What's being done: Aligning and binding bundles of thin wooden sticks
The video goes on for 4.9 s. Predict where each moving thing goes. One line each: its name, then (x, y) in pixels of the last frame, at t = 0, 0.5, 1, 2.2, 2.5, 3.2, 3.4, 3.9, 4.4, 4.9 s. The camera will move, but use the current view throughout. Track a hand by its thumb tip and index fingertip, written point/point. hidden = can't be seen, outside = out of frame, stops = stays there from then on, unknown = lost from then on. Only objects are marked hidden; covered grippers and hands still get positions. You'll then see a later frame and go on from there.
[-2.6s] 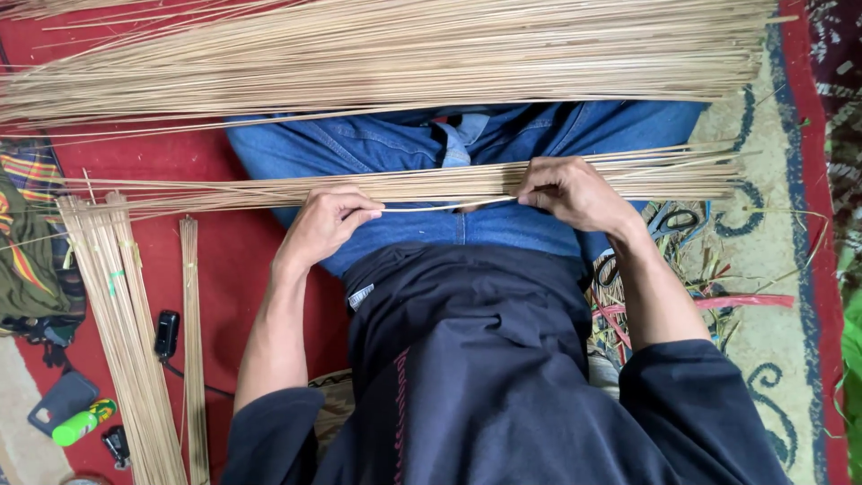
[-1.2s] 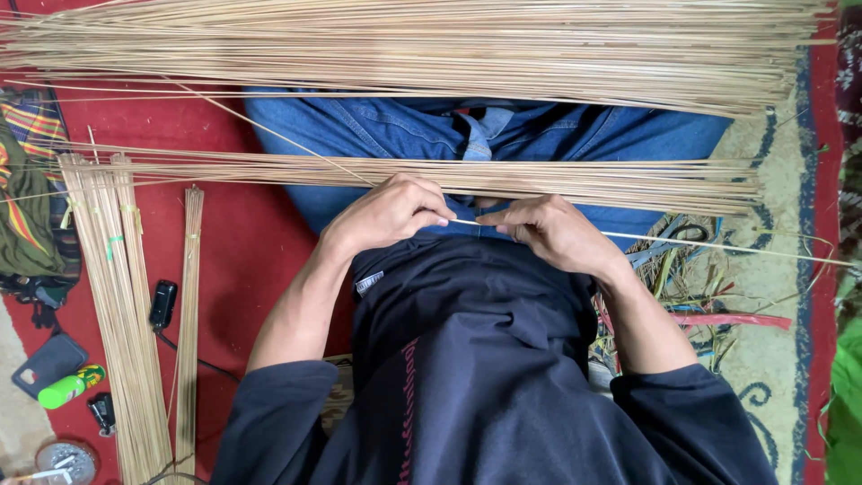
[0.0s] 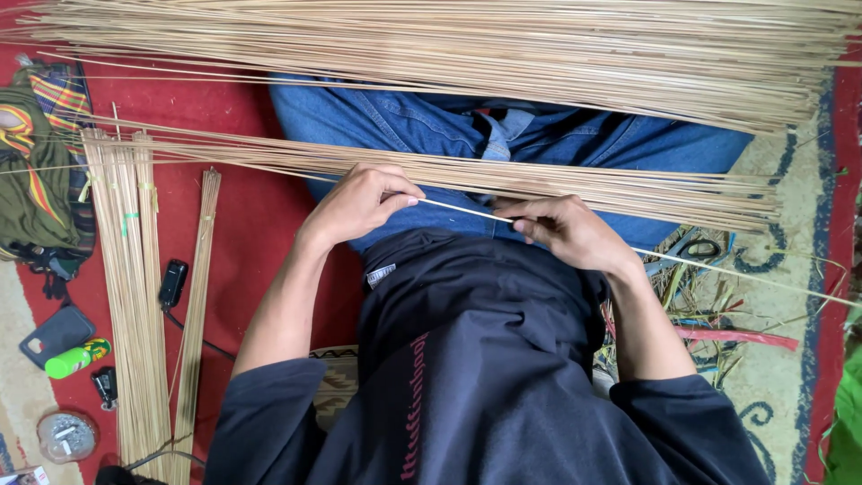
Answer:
loose narrow bundle of thin wooden sticks: (438, 172) (438, 172) (438, 172) (438, 172) (438, 172) (438, 172) (428, 172) (438, 176) (447, 178) (455, 180)
single thin wooden stick: (496, 218) (493, 223) (549, 251) (536, 186) (531, 169) (507, 171) (523, 171) (505, 174) hidden hidden
left hand: (415, 200)/(426, 202) (420, 213)/(429, 214) (371, 214)/(381, 216) (458, 227)/(454, 225) (455, 224)/(453, 225) (324, 174)/(316, 179) (313, 168)/(309, 175) (433, 185)/(423, 152) (441, 172)/(436, 170) (571, 214)/(578, 159)
right hand: (509, 225)/(488, 214) (479, 227)/(460, 218) (481, 239)/(457, 229) (438, 180)/(436, 184) (401, 169)/(399, 169) (539, 177)/(541, 156) (547, 177)/(550, 168) (522, 179)/(523, 179) (489, 179)/(496, 176) (861, 201)/(860, 199)

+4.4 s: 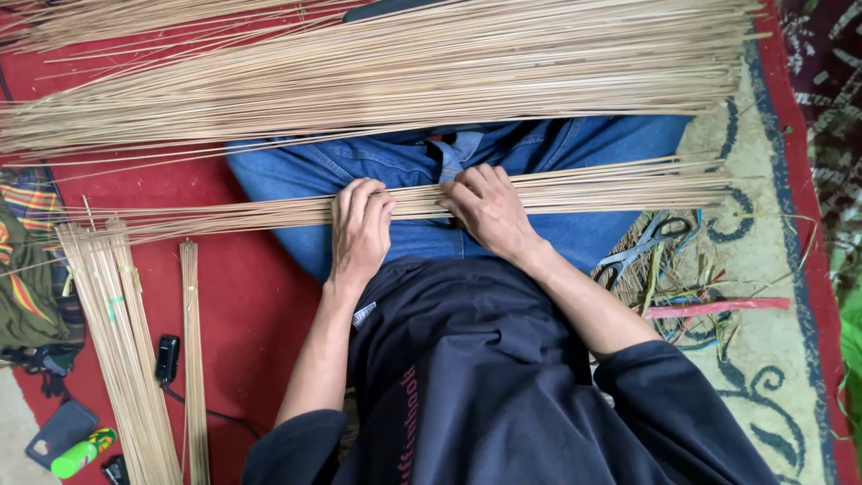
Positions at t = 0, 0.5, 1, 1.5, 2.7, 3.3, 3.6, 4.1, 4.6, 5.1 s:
loose narrow bundle of thin wooden sticks: (411, 203) (425, 204) (425, 204) (416, 206) (392, 211) stops
single thin wooden stick: hidden hidden hidden hidden hidden (440, 125) (442, 130) (450, 180) (491, 214) (534, 250)
left hand: (392, 202)/(389, 201) (526, 219)/(520, 165) (593, 244)/(614, 188) (602, 234)/(620, 188) (382, 211)/(368, 183) (330, 143)/(324, 128) (323, 142)/(323, 133) (416, 187)/(426, 177) (365, 224)/(368, 224) (349, 236)/(350, 233)
right hand: (441, 200)/(447, 196) (791, 157)/(793, 155) (769, 161)/(731, 139) (703, 155)/(696, 149) (478, 191)/(479, 173) (483, 119)/(487, 123) (510, 123)/(512, 124) (478, 181)/(482, 174) (523, 219)/(523, 217) (476, 247)/(461, 245)

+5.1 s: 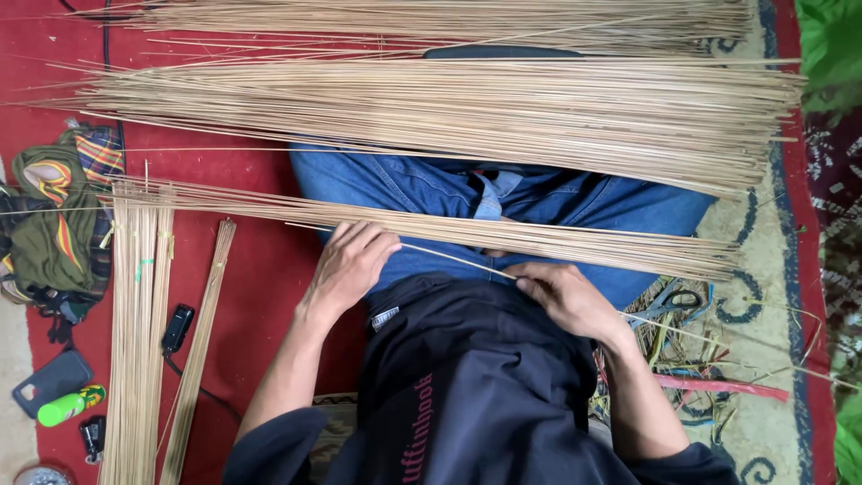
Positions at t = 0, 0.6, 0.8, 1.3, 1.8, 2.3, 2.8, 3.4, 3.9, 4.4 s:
single thin wooden stick: (568, 292) (553, 291) (540, 279) (535, 271) (521, 256) (520, 249) (509, 256) (503, 276) (501, 241) (507, 238)
left hand: (401, 247)/(401, 245) (355, 254)/(355, 250) (347, 259)/(343, 259) (334, 259)/(333, 259) (285, 278)/(290, 277) (274, 276)/(280, 266) (271, 293)/(276, 288) (256, 313)/(260, 311) (195, 235)/(254, 183) (293, 202)/(313, 195)
right hand: (515, 279)/(500, 275) (473, 276)/(459, 270) (473, 270)/(463, 266) (463, 270)/(453, 267) (460, 261)/(450, 260) (467, 249)/(459, 245) (472, 266)/(460, 263) (459, 294)/(442, 294) (457, 241)/(447, 233) (456, 237)/(447, 233)

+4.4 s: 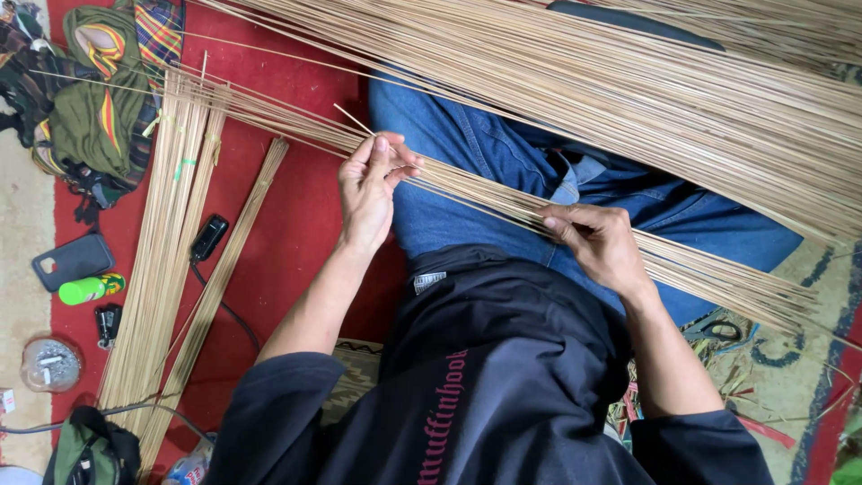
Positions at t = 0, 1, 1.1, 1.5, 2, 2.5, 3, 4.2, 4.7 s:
single thin wooden stick: (606, 236) (604, 242) (603, 242) (598, 231) (598, 232) (598, 235) (591, 236) (584, 246) (585, 235)
left hand: (380, 140)/(401, 137) (404, 158)/(420, 168) (403, 157)/(420, 168) (368, 143)/(393, 153) (400, 150)/(420, 148) (414, 163)/(431, 179) (466, 187)/(487, 195) (489, 212)/(505, 218) (431, 169)/(456, 174)
right hand: (546, 220)/(537, 213) (542, 224)/(532, 218) (542, 224)/(533, 218) (542, 218)/(536, 213) (544, 213)/(540, 206) (540, 224)/(535, 217) (535, 222)/(528, 216) (532, 232)/(523, 227) (540, 221)/(531, 212)

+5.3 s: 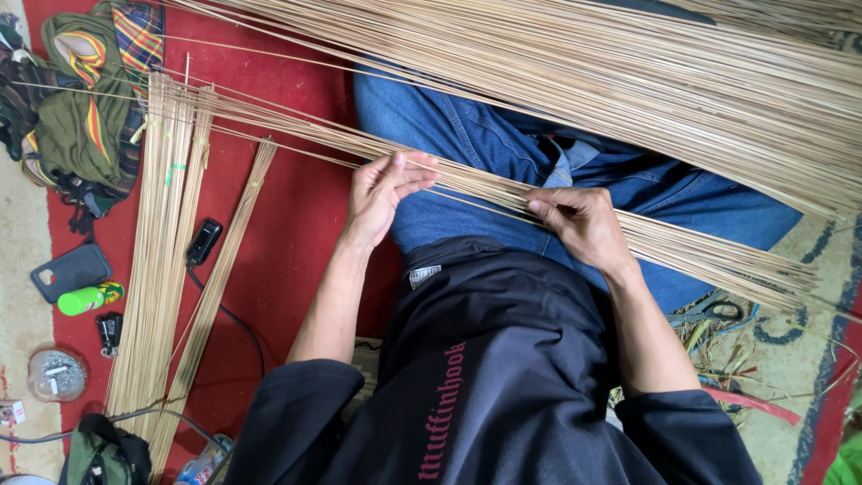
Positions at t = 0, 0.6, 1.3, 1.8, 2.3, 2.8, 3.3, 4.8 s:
single thin wooden stick: (579, 216) (585, 224) (582, 223) (580, 218) (571, 219) (563, 210) (552, 206) (520, 204)
left hand: (400, 153)/(427, 157) (378, 152)/(399, 170) (356, 150)/(378, 169) (436, 159)/(459, 165) (446, 175)/(463, 170) (430, 163)/(453, 168) (462, 174)/(487, 176) (476, 179)/(493, 189)
right hand: (531, 205)/(523, 197) (529, 210)/(521, 207) (533, 213)/(524, 207) (538, 205)/(531, 199) (535, 212)/(528, 205) (570, 218)/(558, 212) (577, 217)/(565, 214) (564, 220)/(553, 219)

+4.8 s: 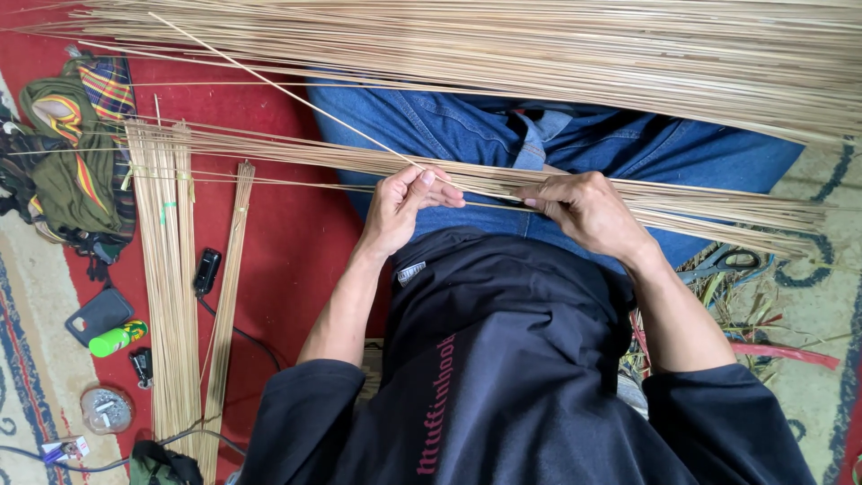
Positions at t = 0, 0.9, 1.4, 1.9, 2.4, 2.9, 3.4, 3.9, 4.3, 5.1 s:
single thin wooden stick: (478, 191) (458, 176) (416, 177) (432, 163) (447, 162) (435, 179) (416, 181) (389, 173) (394, 191) (398, 179)
left hand: (430, 173)/(452, 179) (413, 170)/(443, 161) (435, 180)/(462, 181) (396, 161)/(421, 154) (441, 169)/(463, 163) (441, 178)/(465, 178) (457, 188)/(485, 182) (456, 194)/(485, 202) (473, 200)/(498, 198) (443, 184)/(472, 185)
right hand: (525, 200)/(513, 201) (545, 189)/(531, 184) (530, 197)/(515, 196) (554, 182)/(542, 172) (571, 179)/(560, 184) (568, 202)/(557, 208) (534, 207)/(532, 220) (536, 214)/(519, 214) (517, 210)/(502, 201) (568, 219)/(554, 214)

